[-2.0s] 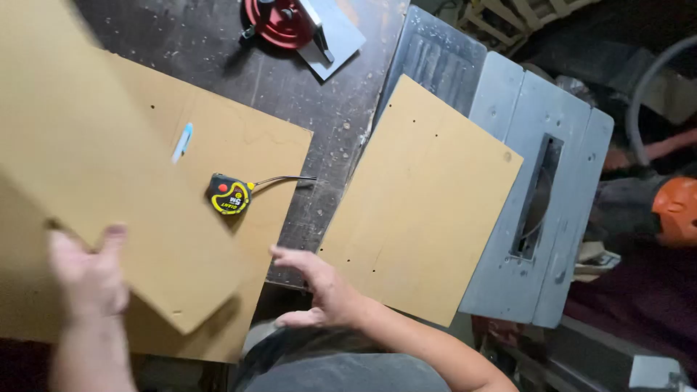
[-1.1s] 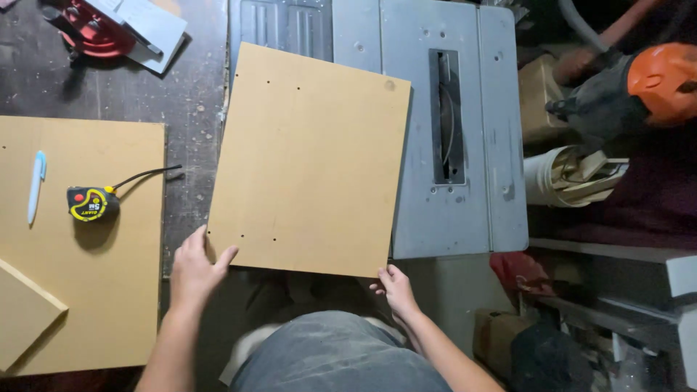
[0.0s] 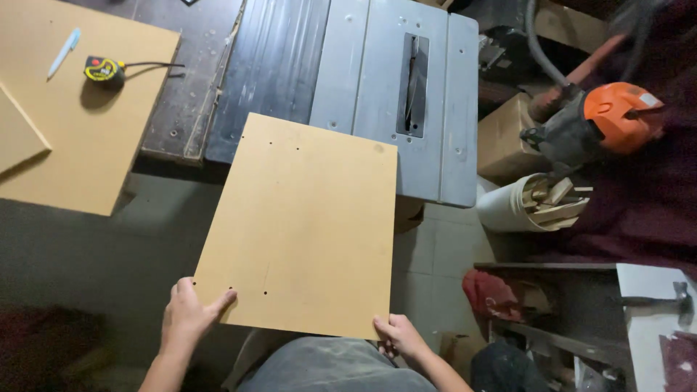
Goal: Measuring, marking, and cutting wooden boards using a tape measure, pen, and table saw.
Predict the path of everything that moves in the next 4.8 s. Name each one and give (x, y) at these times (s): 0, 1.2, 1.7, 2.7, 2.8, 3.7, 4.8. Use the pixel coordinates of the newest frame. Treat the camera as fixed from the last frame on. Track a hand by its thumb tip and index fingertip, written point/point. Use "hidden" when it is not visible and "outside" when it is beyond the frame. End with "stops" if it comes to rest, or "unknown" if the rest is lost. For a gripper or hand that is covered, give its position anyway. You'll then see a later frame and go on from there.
wide wooden board: (305, 226) (411, 222) (421, 214) (422, 203) (422, 203) (424, 199) (425, 189)
left hand: (233, 293)/(194, 287) (333, 295)/(355, 267) (348, 280)/(365, 256) (348, 268)/(367, 245) (347, 267)/(367, 244) (349, 263)/(369, 240) (356, 252)/(371, 231)
right hand: (373, 317)/(386, 337) (420, 329)/(420, 268) (431, 318)/(427, 257) (433, 304)/(430, 245) (433, 303)/(430, 244) (435, 299)/(431, 239) (437, 290)/(432, 230)

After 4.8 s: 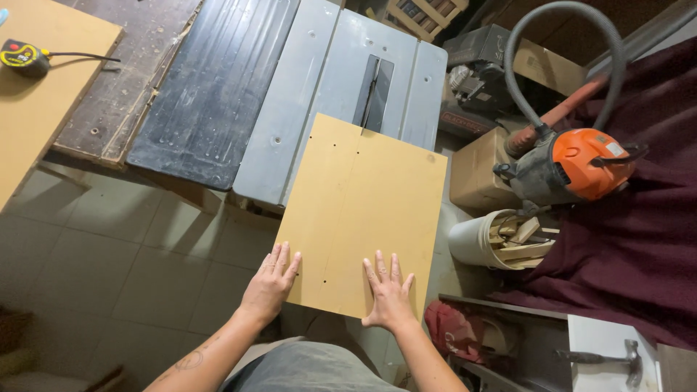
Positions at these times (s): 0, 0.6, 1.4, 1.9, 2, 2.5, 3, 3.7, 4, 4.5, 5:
wide wooden board: (363, 216) (365, 209) (368, 201) (369, 193) (369, 191) (371, 186) (372, 185) (373, 180) (373, 176) (374, 169) (376, 165)
left hand: (281, 276)/(298, 255) (283, 268)/(300, 248) (284, 264)/(302, 240) (287, 256)/(304, 232) (287, 254)/(304, 231) (290, 250)/(308, 226) (290, 249)/(309, 224) (291, 244)/(311, 218) (292, 241)/(312, 215) (293, 237)/(314, 209) (297, 230)/(315, 205)
right hand: (362, 326)/(365, 261) (362, 318)/(366, 254) (368, 307)/(368, 246) (369, 298)/(369, 238) (370, 297)/(370, 237) (373, 292)/(372, 233) (374, 289)/(373, 231) (374, 285)/(374, 226) (375, 280)/(374, 222) (377, 274)/(376, 216) (376, 270)/(377, 212)

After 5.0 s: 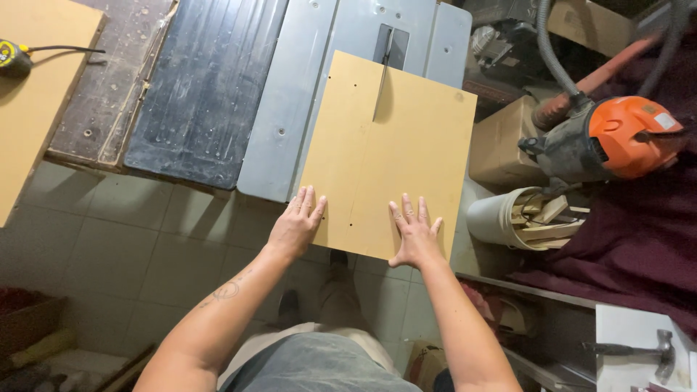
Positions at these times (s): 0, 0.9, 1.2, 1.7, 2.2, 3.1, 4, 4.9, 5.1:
wide wooden board: (390, 155) (391, 148) (391, 147) (389, 147) (390, 143) (393, 132) (394, 126) (396, 115) (397, 112)
left hand: (307, 226)/(325, 200) (308, 221)/(326, 193) (303, 228)/(324, 192) (302, 231)/(319, 188) (302, 222)/(321, 183) (304, 218)/(323, 175) (306, 211)/(324, 168) (314, 207)/(328, 154) (315, 203)/(329, 150)
right hand: (392, 267)/(391, 205) (393, 259)/(393, 198) (394, 258)/(393, 197) (393, 255)/(393, 195) (394, 251)/(394, 190) (397, 241)/(397, 182) (398, 235)/(397, 175) (399, 220)/(400, 162) (399, 216)/(400, 158)

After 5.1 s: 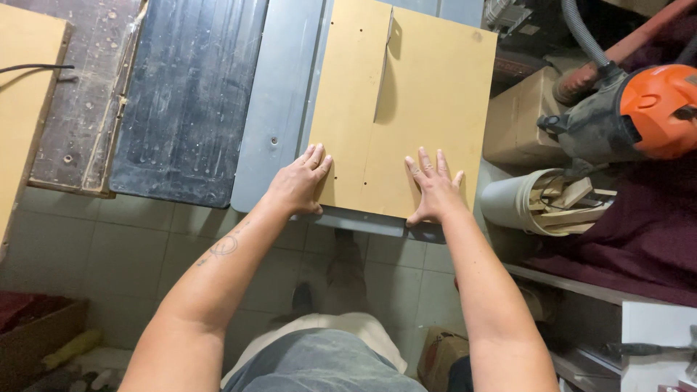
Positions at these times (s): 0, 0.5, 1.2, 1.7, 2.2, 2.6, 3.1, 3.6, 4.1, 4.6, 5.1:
wide wooden board: (402, 111) (402, 101) (406, 84) (408, 75) (409, 71) (410, 66) (411, 57) (413, 51) (415, 45) (417, 36) (441, 30)
left hand: (317, 216)/(329, 158) (320, 206)/(331, 149) (323, 191)/(334, 133) (325, 179)/(336, 121) (327, 171)/(338, 113) (328, 164)/(340, 106) (330, 156)/(341, 99) (331, 149)/(342, 91) (333, 140)/(345, 82) (335, 132)/(346, 75) (336, 115)/(348, 58)
right hand: (408, 225)/(407, 161) (409, 216)/(409, 152) (412, 200)/(412, 136) (415, 189)/(414, 125) (417, 181)/(415, 117) (417, 175)/(416, 111) (419, 166)/(417, 102) (420, 159)/(418, 94) (422, 151)/(420, 86) (423, 144)/(421, 79) (425, 138)/(424, 74)

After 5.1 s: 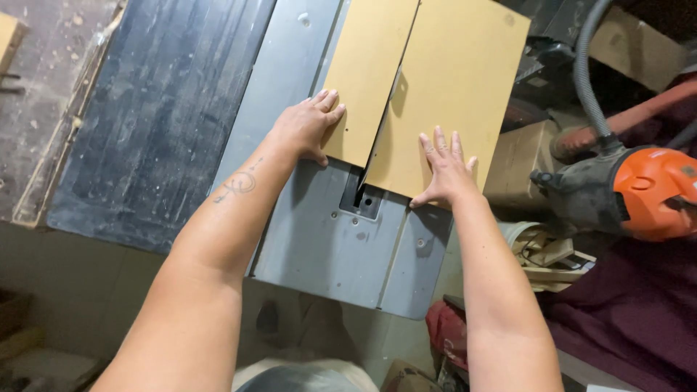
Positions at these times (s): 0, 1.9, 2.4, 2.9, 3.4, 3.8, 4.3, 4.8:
wide wooden board: (446, 98) hidden hidden hidden (162, 199) (161, 179) (154, 177) (120, 142)
narrow wooden board with drilled holes: (368, 74) (328, 53) (247, 122) outside outside outside stops
left hand: (321, 167)/(344, 109) (278, 148)/(233, 84) (206, 223)/(146, 155) outside outside outside (27, 285)/(25, 271) outside

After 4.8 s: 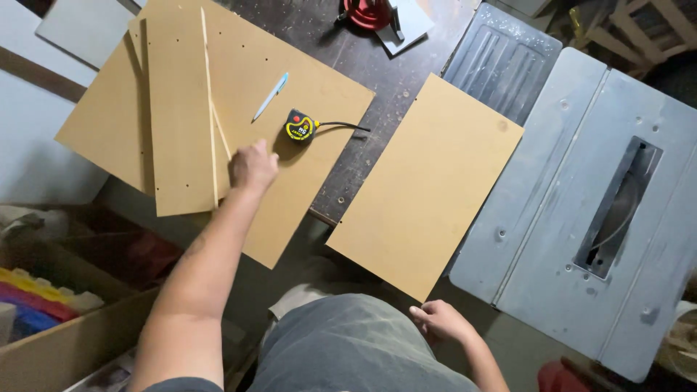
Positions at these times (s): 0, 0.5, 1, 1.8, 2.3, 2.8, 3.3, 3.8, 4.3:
light blue pen: (270, 97) (272, 94) (260, 148) (364, 94) (262, 6) (403, 93) (332, 53) (391, 89) (399, 88)
black and yellow tape measure: (301, 126) (301, 126) (311, 153) (460, 163) (473, 138) (454, 124) (482, 137) stops
left hand: (274, 156)/(266, 151) (255, 112)/(255, 115) (293, 141)/(293, 135) (378, 99)/(375, 90) (260, 5)/outside (408, 91)/(405, 96) (341, 44)/(334, 42) (406, 87)/(401, 83) (412, 88)/(407, 85)
right hand: (406, 307)/(419, 323) (293, 177)/(300, 140) (299, 175)/(308, 125) (447, 166)/(453, 155) (472, 133)/(465, 142) (452, 115)/(449, 125) (479, 127)/(476, 140) stops

